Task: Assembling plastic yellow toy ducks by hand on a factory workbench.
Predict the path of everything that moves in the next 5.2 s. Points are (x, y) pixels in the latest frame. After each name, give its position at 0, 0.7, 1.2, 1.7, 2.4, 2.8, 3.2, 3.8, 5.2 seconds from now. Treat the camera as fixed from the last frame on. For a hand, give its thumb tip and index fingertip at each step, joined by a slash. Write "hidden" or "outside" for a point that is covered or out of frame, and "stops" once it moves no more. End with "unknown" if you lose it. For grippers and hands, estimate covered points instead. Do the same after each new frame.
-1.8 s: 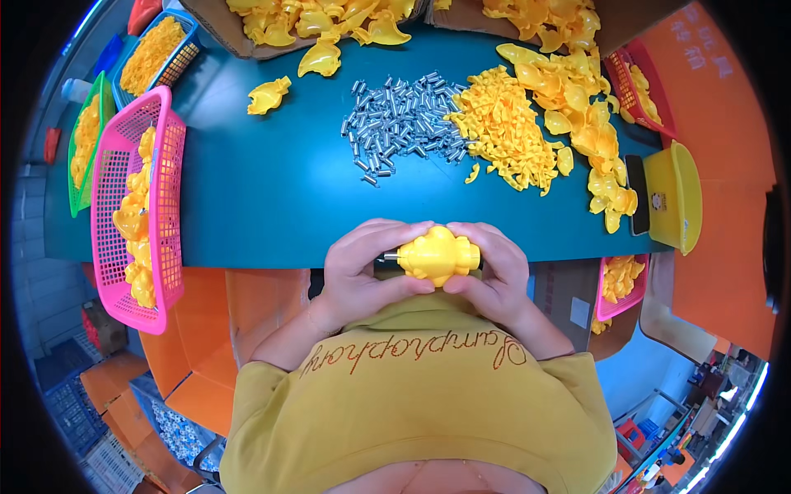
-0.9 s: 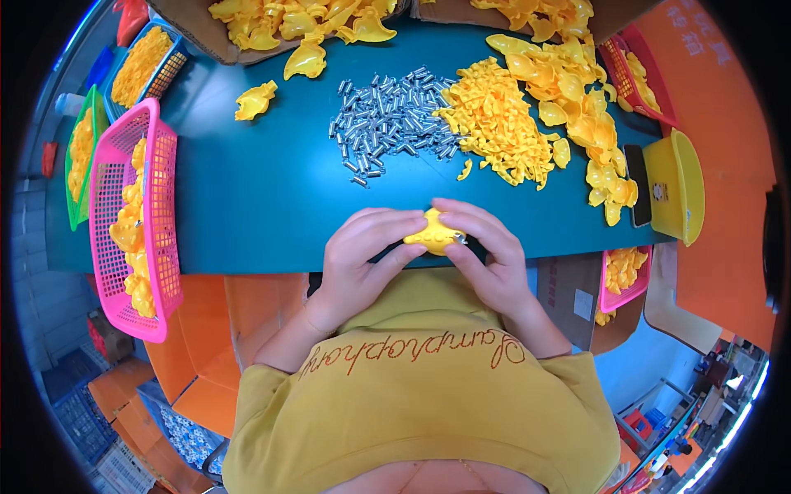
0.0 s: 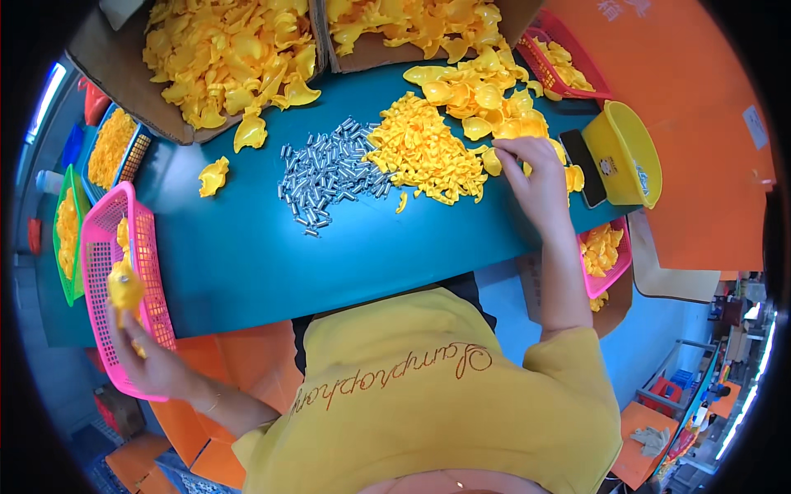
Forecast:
yellow duck half shell: (214, 177) (214, 177) (219, 176) (359, 254) (371, 269) stops
small yellow plastic clip: (402, 201) (402, 201) (402, 201) (403, 207) (373, 246) (370, 247) (369, 246) (369, 246) hidden
left hand: (123, 317)/(110, 305) (139, 305)/(123, 300) (232, 181)/(214, 161) (354, 293)/(371, 275) (379, 303)/(359, 245) (378, 301)/(358, 243) (378, 301)/(359, 242) (378, 299)/(358, 241) (380, 306)/(351, 234)
right hand: (499, 154)/(498, 146) (549, 80)/(554, 76) (542, 48)/(543, 41) (420, 210)/(410, 203) (385, 255)/(381, 241) (384, 251)/(383, 244) (388, 252)/(384, 244) (402, 255)/(388, 248) (375, 248)/(369, 242)

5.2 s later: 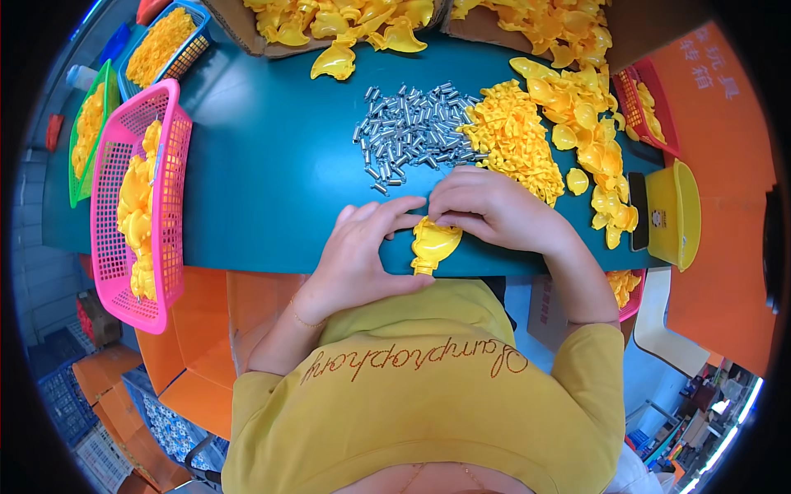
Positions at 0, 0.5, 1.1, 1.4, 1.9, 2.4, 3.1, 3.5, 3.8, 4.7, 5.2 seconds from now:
yellow duck half shell: (434, 245) (429, 246) (426, 241) (430, 239) (434, 243) (436, 241) (435, 238) (433, 235) (428, 242) (418, 228) (428, 242)
yellow duck wing piece: (577, 182) (577, 182) (575, 177) (578, 173) (443, 241) (434, 237) (428, 235) (423, 237) (421, 240) (410, 225) (420, 239)
yellow duck half shell: hidden hidden hidden hidden hidden hidden hidden hidden hidden (488, 213) (480, 236)
left hand: (425, 284)/(421, 203) (426, 283)/(422, 196) (420, 278)/(422, 215) (426, 275)/(425, 213) (432, 274)/(431, 214) (436, 269)/(431, 212) (436, 268)/(431, 211) (427, 272)/(428, 209) (424, 280)/(425, 211) (422, 265)/(410, 197) (422, 277)/(422, 210)
right hand: (441, 224)/(437, 216) (428, 232)/(425, 205) (565, 190)/(567, 173) (563, 166)/(582, 157) (454, 261)/(452, 224) (444, 258)/(443, 245) (433, 257)/(435, 244) (421, 262)/(433, 245) (548, 118)/(548, 112) (505, 186)/(491, 181) (475, 271)/(485, 221)

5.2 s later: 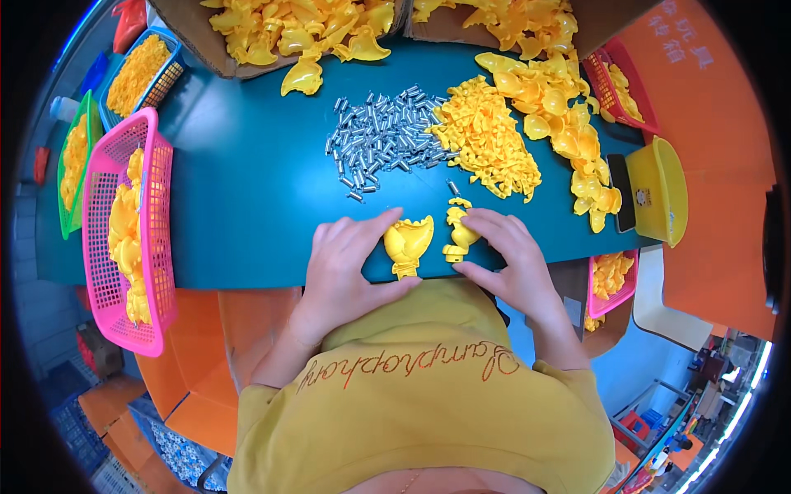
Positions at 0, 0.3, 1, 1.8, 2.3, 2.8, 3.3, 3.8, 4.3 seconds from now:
yellow duck half shell: (409, 245) (412, 246) (411, 248) (415, 242) (426, 247) (429, 260) (425, 271) (424, 273) (428, 257)
small metal pin: hidden hidden hidden hidden hidden (389, 247) (399, 254) (408, 262) (417, 269)
yellow duck half shell: (461, 233) (456, 244) (418, 245) (421, 239) (429, 244) (432, 258) (427, 269) (427, 271) (431, 255)
left hand: (407, 279)/(399, 213) (410, 281)/(403, 211) (412, 278)/(408, 208) (417, 277)/(405, 205) (429, 279)/(402, 219) (414, 295)/(410, 233) (409, 300)/(407, 254) (410, 300)/(405, 262) (417, 284)/(418, 242)
right hand: (460, 268)/(465, 218) (458, 283)/(461, 226) (435, 282)/(424, 229) (444, 273)/(424, 218) (428, 273)/(438, 212) (432, 297)/(436, 225) (426, 303)/(434, 243) (430, 305)/(432, 250) (411, 279)/(412, 232)

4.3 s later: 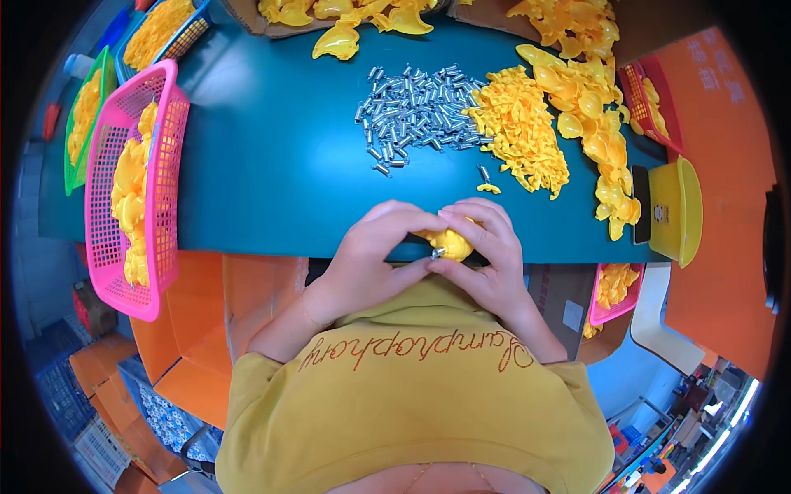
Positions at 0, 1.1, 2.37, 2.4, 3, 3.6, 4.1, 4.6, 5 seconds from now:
small metal pin: (438, 253) (467, 249) hidden hidden hidden hidden hidden hidden hidden
yellow duck half shell: (337, 42) (337, 42) (324, 54) (318, 62) (428, 226) (431, 224) (433, 223) (437, 233) (437, 234)
small yellow plastic clip: (488, 188) (488, 188) (479, 206) (478, 206) (441, 208) (438, 201) (438, 200) hidden hidden
small metal pin: (483, 173) (483, 173) (483, 173) (483, 173) (483, 173) (483, 173) (483, 173) (457, 212) (448, 210)
left hand: (435, 269)/(443, 225) (429, 258)/(431, 225) (320, 49)/(322, 47) (316, 46)/(316, 45) (410, 223)/(395, 217) (432, 260)/(428, 196) (433, 258)/(428, 190) (426, 271)/(430, 200) (424, 277)/(432, 208)
right hand: (428, 263)/(437, 214) (480, 232)/(476, 212) (476, 221)/(485, 209) (476, 221)/(484, 209) (449, 219)/(449, 209) (449, 212)/(450, 202) (465, 214)/(454, 199) (462, 219)/(458, 210) (453, 214)/(444, 208)

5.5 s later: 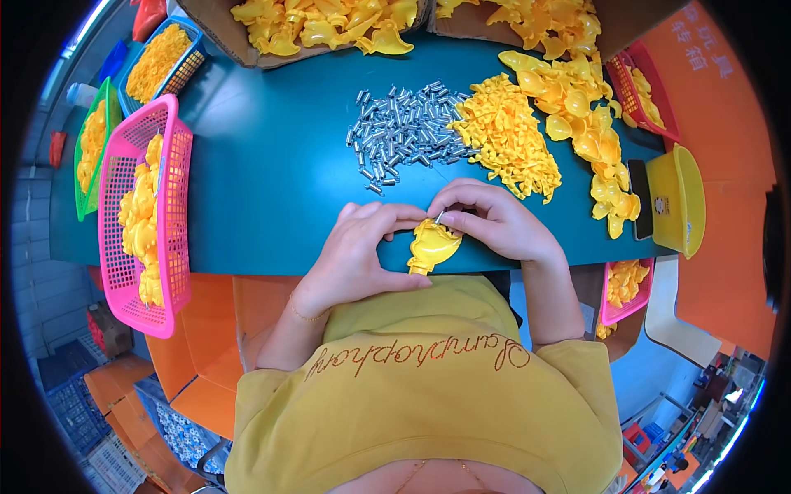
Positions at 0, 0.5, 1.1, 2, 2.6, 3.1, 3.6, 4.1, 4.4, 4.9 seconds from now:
yellow duck wing piece: (559, 127) (559, 127) (556, 127) (472, 230) (430, 227) (427, 224) (423, 226) stops
left hand: (423, 288)/(423, 219) (425, 289)/(427, 222) (432, 278)/(431, 214) (434, 269)/(428, 206) (436, 264)/(429, 205) (440, 262)/(429, 202) (442, 257)/(430, 203) (436, 259)/(431, 200) (438, 267)/(429, 198) (435, 268)/(425, 201)
right hand: (441, 221)/(430, 216) (424, 232)/(426, 210) (567, 142)/(560, 129) (478, 249)/(465, 232) (433, 242)/(430, 216) (438, 237)/(437, 221) (427, 245)/(430, 222) (422, 240)/(423, 214) (442, 232)/(450, 205) (504, 70)/(519, 59)

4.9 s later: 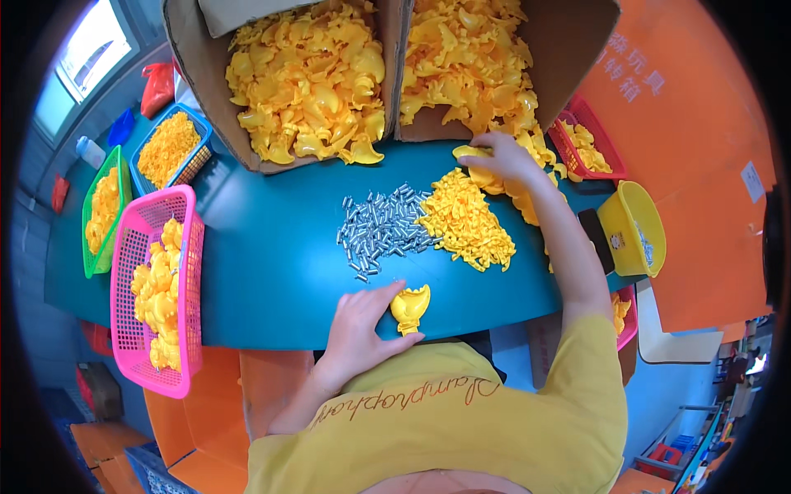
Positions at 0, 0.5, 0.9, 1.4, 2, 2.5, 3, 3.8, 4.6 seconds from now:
yellow duck half shell: (410, 308) (409, 307) (407, 307) (407, 307) (397, 309) (394, 305) (400, 305) (404, 306) (397, 299)
yellow duck half shell: hidden hidden (528, 147) (528, 147) (450, 290) stops
yellow duck half shell: hidden hidden hidden hidden hidden hidden hidden (545, 165) (485, 290)
left hand: (418, 337)/(404, 283) (417, 338)/(406, 282) (414, 339)/(402, 282) (416, 338)/(400, 285) (407, 340)/(387, 285) (401, 336)/(388, 281) (408, 335)/(390, 283) (413, 338)/(399, 282) (410, 330)/(387, 279)
right hand: (464, 160)/(476, 146) (514, 185)/(513, 178) (524, 148)/(535, 132) (517, 164)/(532, 140) (475, 314)/(478, 271) (527, 247)/(554, 212) (566, 192)/(567, 178) (537, 164)/(541, 156) (502, 299)/(498, 266)

